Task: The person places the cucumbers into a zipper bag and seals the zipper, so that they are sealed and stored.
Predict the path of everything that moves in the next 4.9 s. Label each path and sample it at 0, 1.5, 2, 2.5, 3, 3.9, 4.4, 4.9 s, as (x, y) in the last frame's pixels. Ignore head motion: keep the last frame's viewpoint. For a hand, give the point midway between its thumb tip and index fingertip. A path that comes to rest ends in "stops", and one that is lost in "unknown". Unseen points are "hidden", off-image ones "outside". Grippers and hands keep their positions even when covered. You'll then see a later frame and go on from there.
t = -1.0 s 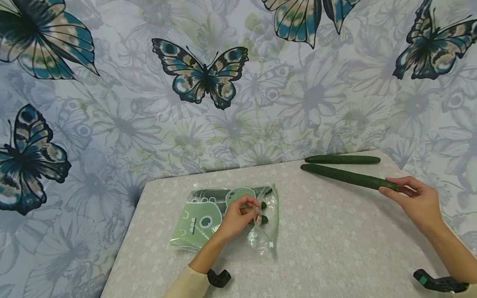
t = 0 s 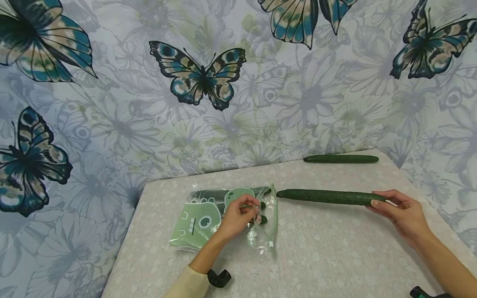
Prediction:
long green cucumber: (332, 197) (294, 201) (284, 198) (280, 199) (275, 198) (273, 198) stops
right hand: (367, 199) (331, 194) (318, 190) (312, 191) (307, 192) (294, 192) (276, 192) (269, 196)

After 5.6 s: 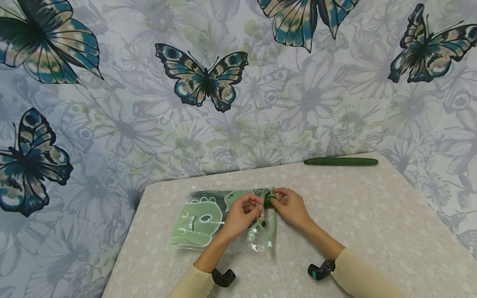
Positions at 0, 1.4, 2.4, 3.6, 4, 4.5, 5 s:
long green cucumber: (341, 161) (341, 161) (341, 161) (340, 162) (337, 168) (332, 188) (319, 210)
right hand: (266, 196) (310, 182) (365, 160) (369, 168) (371, 175) (369, 191) (357, 207)

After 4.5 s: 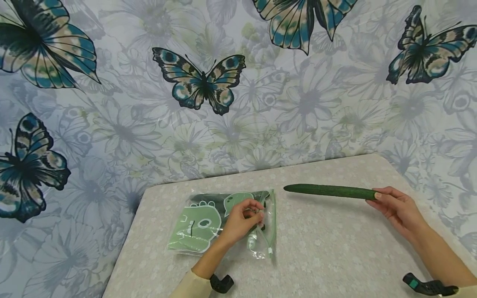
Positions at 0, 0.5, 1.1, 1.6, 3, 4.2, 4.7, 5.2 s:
long green cucumber: (331, 190) (319, 213) (291, 224) (271, 228) (259, 223) (262, 231) (261, 232) hidden
left hand: (257, 212) (257, 210) (257, 210) (256, 210) (253, 206) (254, 210) (256, 213) (266, 224)
right hand: (369, 194) (357, 209) (325, 218) (299, 221) (264, 221) (261, 233) (262, 232) (282, 220)

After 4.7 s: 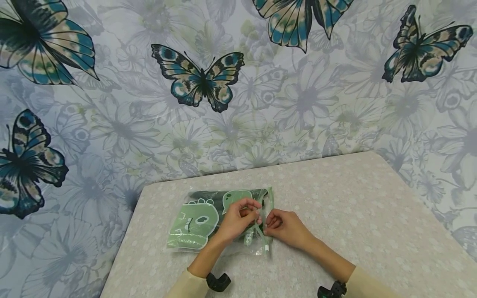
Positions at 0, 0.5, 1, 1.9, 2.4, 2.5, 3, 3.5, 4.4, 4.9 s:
left hand: (254, 210) (264, 221) (253, 257) (254, 248) (257, 244) (258, 244) (256, 244) stops
right hand: (260, 228) (280, 217) (271, 249) (265, 253) (264, 243) (265, 243) (268, 240) (269, 232) (269, 214) (267, 203)

